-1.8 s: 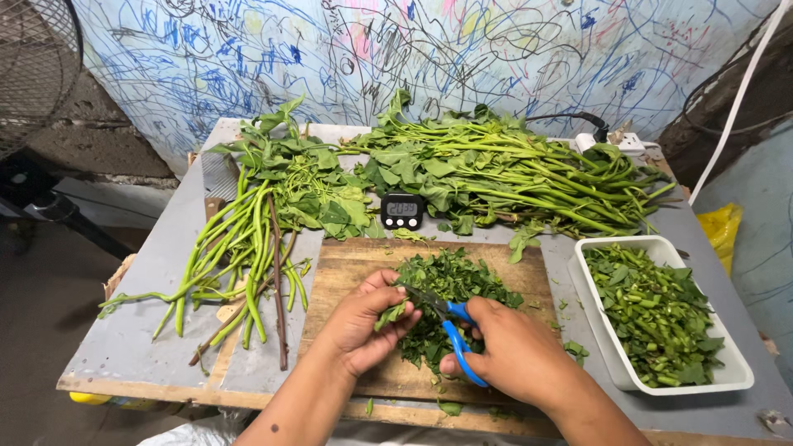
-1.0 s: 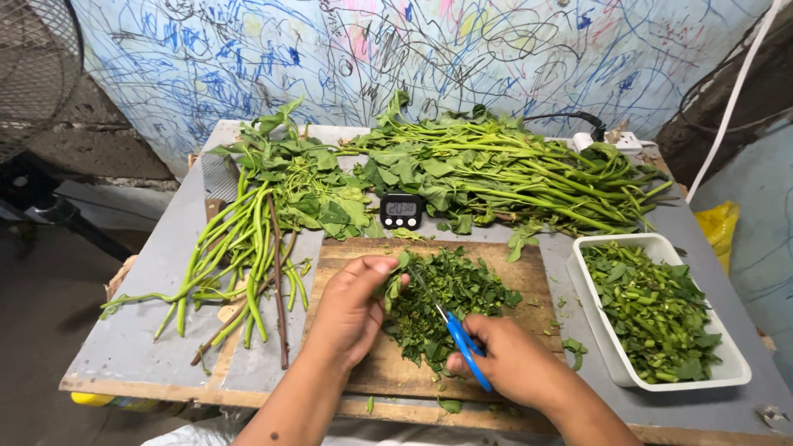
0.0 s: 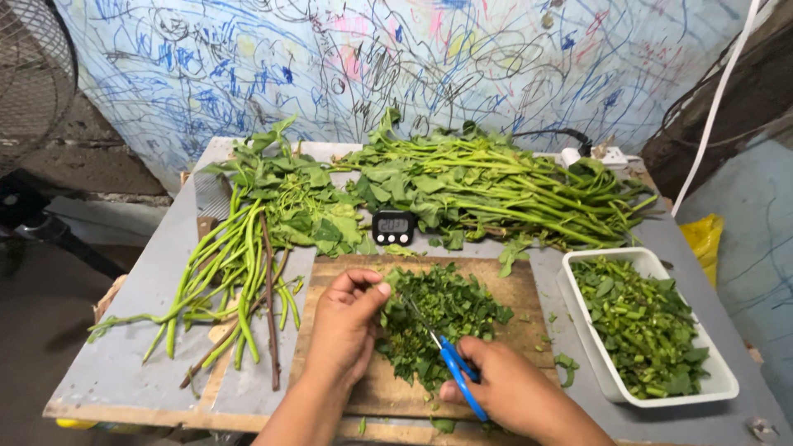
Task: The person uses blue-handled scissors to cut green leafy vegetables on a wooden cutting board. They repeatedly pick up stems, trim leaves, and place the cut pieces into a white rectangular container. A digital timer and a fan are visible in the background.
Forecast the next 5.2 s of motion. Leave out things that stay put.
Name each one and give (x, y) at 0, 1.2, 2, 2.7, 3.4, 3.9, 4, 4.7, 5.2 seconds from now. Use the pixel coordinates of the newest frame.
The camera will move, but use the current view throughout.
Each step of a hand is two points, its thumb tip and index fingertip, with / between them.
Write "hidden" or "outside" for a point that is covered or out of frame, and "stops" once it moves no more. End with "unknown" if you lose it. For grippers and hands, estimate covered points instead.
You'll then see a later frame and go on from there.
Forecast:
blue-handled scissors: (446, 348) (449, 355) (455, 354) (455, 349) (452, 343) (452, 330) (455, 333) (459, 338) (506, 316)
small bunch of green leaves: (390, 286) (410, 314) (420, 332) (417, 313) (403, 294) hidden hidden hidden hidden
left hand: (385, 289)/(375, 280) (409, 314)/(396, 295) (413, 325)/(399, 305) (409, 314)/(403, 307) (391, 300)/(385, 293) (390, 305)/(373, 300) (383, 299)/(374, 292) (372, 291)/(355, 275) (402, 322)/(395, 287)
right hand: (442, 395)/(468, 374) (436, 393)/(468, 377) (449, 402)/(480, 374) (447, 400)/(479, 363) (447, 391)/(476, 365) (447, 366)/(471, 367) (453, 373)/(480, 372) (457, 377)/(485, 372) (511, 347)/(551, 313)

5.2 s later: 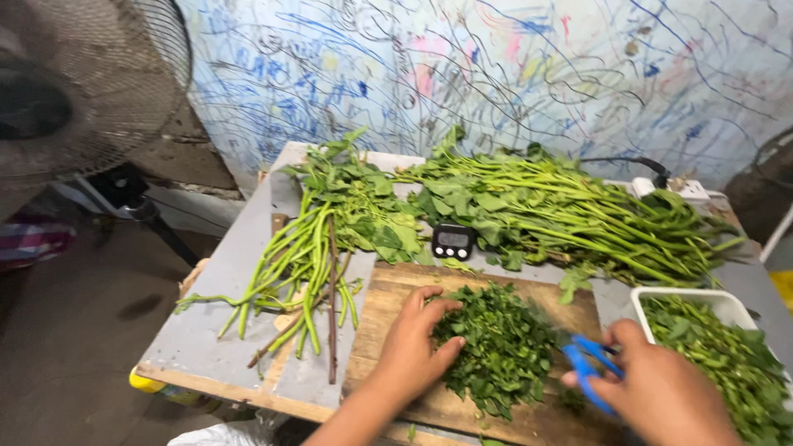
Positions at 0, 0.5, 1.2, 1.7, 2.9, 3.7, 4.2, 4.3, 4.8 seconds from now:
bunch of long-stalked green leaves: hidden hidden hidden (428, 265) (458, 332) (524, 340) (484, 339) (482, 339) (493, 358)
left hand: (459, 340)/(455, 304) (436, 317)/(430, 303) (417, 309)/(412, 297) (364, 209)/(363, 208) (448, 313)/(446, 307) (370, 267)/(376, 265) (478, 284)/(466, 277) (466, 277)/(459, 268) (364, 215)/(367, 212)
right hand: (571, 380)/(617, 350) (581, 372)/(588, 335) (365, 200)/(358, 201) (446, 246)/(448, 240) (471, 289)/(462, 280) (532, 290)/(525, 288) (486, 284)/(482, 283) (488, 286)/(484, 282) (503, 308)/(496, 300)

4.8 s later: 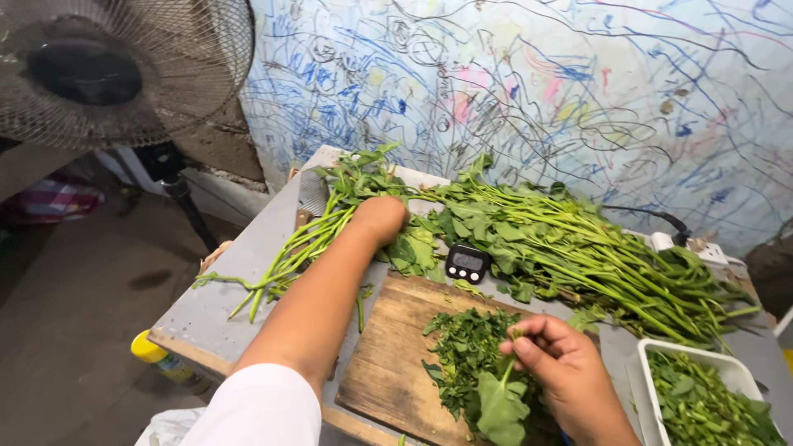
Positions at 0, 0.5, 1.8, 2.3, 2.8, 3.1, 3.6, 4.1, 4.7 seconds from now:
bunch of long-stalked green leaves: (503, 390) (490, 378) (471, 363) (461, 358) (467, 356) (449, 335) (464, 355) (482, 360) (460, 354)
left hand: (393, 228)/(396, 226) (401, 207)/(400, 202) (388, 200)/(388, 202) (392, 201)/(392, 199) (392, 184)/(390, 185) (447, 288)/(445, 282) (470, 324)/(462, 321) (408, 228)/(410, 223) (455, 298)/(457, 295)
right hand: (521, 343)/(514, 334) (505, 331)/(499, 323) (487, 324)/(481, 321) (481, 313)/(472, 310) (486, 314)/(477, 310) (478, 303)/(471, 296) (484, 311)/(479, 309) (501, 321)/(493, 318) (480, 305)/(475, 306)

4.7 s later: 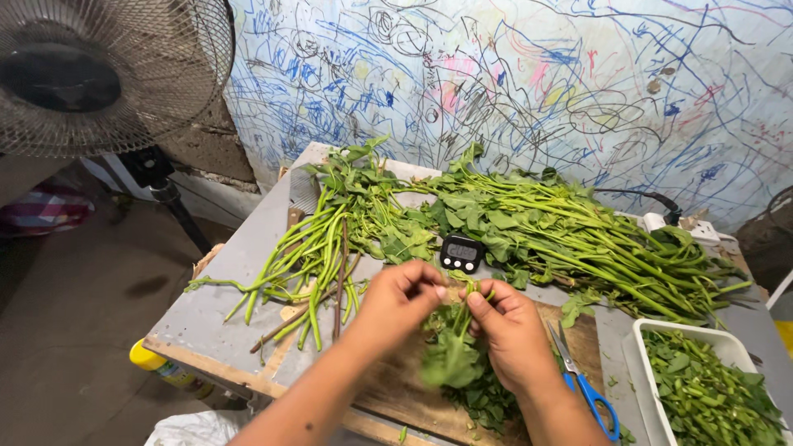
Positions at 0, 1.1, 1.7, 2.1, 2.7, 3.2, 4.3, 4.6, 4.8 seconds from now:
bunch of long-stalked green leaves: (454, 346) (470, 373) (471, 350) (451, 359) (471, 371) (475, 364) (473, 370) (474, 362) (478, 362)
left hand: (447, 290)/(448, 288) (438, 226)/(439, 223) (425, 236)/(427, 226) (450, 329)/(441, 323) (392, 252)/(394, 249) (386, 239)/(393, 237) (382, 188)/(382, 189) (374, 190)/(375, 191) (375, 198)/(383, 195)
right hand: (472, 296)/(467, 298) (489, 318)/(479, 322) (483, 297)/(474, 297) (465, 306)/(460, 311) (489, 311)/(481, 320) (482, 308)/(476, 314) (474, 329)/(468, 349) (482, 320)/(472, 340) (480, 314)/(474, 338)

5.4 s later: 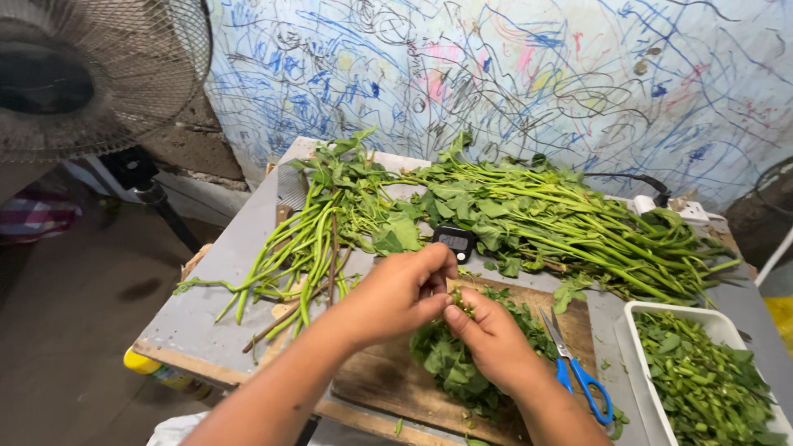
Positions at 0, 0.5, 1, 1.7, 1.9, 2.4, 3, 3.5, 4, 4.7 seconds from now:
blue-handled scissors: (567, 361) (567, 361) (567, 361) (567, 361) (567, 361) (567, 361) (579, 360) (524, 352) (495, 359) (494, 367)
bunch of long-stalked green leaves: (451, 348) (458, 358) (442, 353) (466, 350) (474, 362) (439, 371) (428, 367) (427, 354) (425, 367) (426, 377)
left hand: (444, 299)/(446, 275) (468, 329)/(467, 280) (463, 338)/(469, 328) (470, 358)/(450, 352) (454, 370)/(466, 350) (456, 357)/(440, 359) (444, 339)/(441, 351) (442, 325)/(443, 340) (452, 335)/(448, 355) (456, 342)/(452, 360)
right hand: (447, 309)/(430, 306) (451, 306)/(448, 308) (454, 316)/(459, 314) (478, 353)/(495, 356) (486, 361)/(496, 389) (534, 371)/(545, 374) (586, 395)/(597, 396) (523, 401)/(520, 389) (501, 411)/(507, 416) (499, 416)/(506, 421)

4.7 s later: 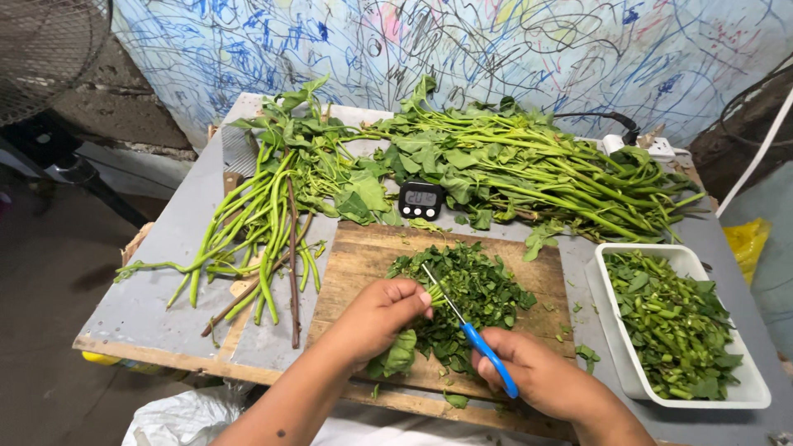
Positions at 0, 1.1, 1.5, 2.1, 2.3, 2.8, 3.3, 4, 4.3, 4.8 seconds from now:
blue-handled scissors: (468, 330) (476, 331) (464, 332) (468, 329) (465, 331) (480, 334) (479, 336) (479, 340) (486, 337) (494, 310)
bunch of long-stalked green leaves: (400, 339) (400, 323) (405, 342) (415, 334) (407, 343) (400, 328) (402, 336) (408, 341) (405, 337) (417, 354)
left hand: (429, 301)/(426, 320) (412, 279)/(420, 291) (431, 302)/(428, 316) (427, 292)/(436, 302) (432, 301)/(436, 313) (416, 281)/(409, 247) (429, 303)/(407, 238) (439, 308)/(412, 226) (436, 301)/(411, 226) (428, 278)/(442, 266)
right hand: (476, 369)/(483, 371) (479, 367)/(487, 369) (470, 368)/(481, 364) (469, 371)/(487, 353) (468, 371)/(491, 357) (479, 370)/(495, 364) (479, 368)/(498, 372) (479, 376)/(493, 374) (485, 370)/(502, 374) (452, 328)/(446, 295)

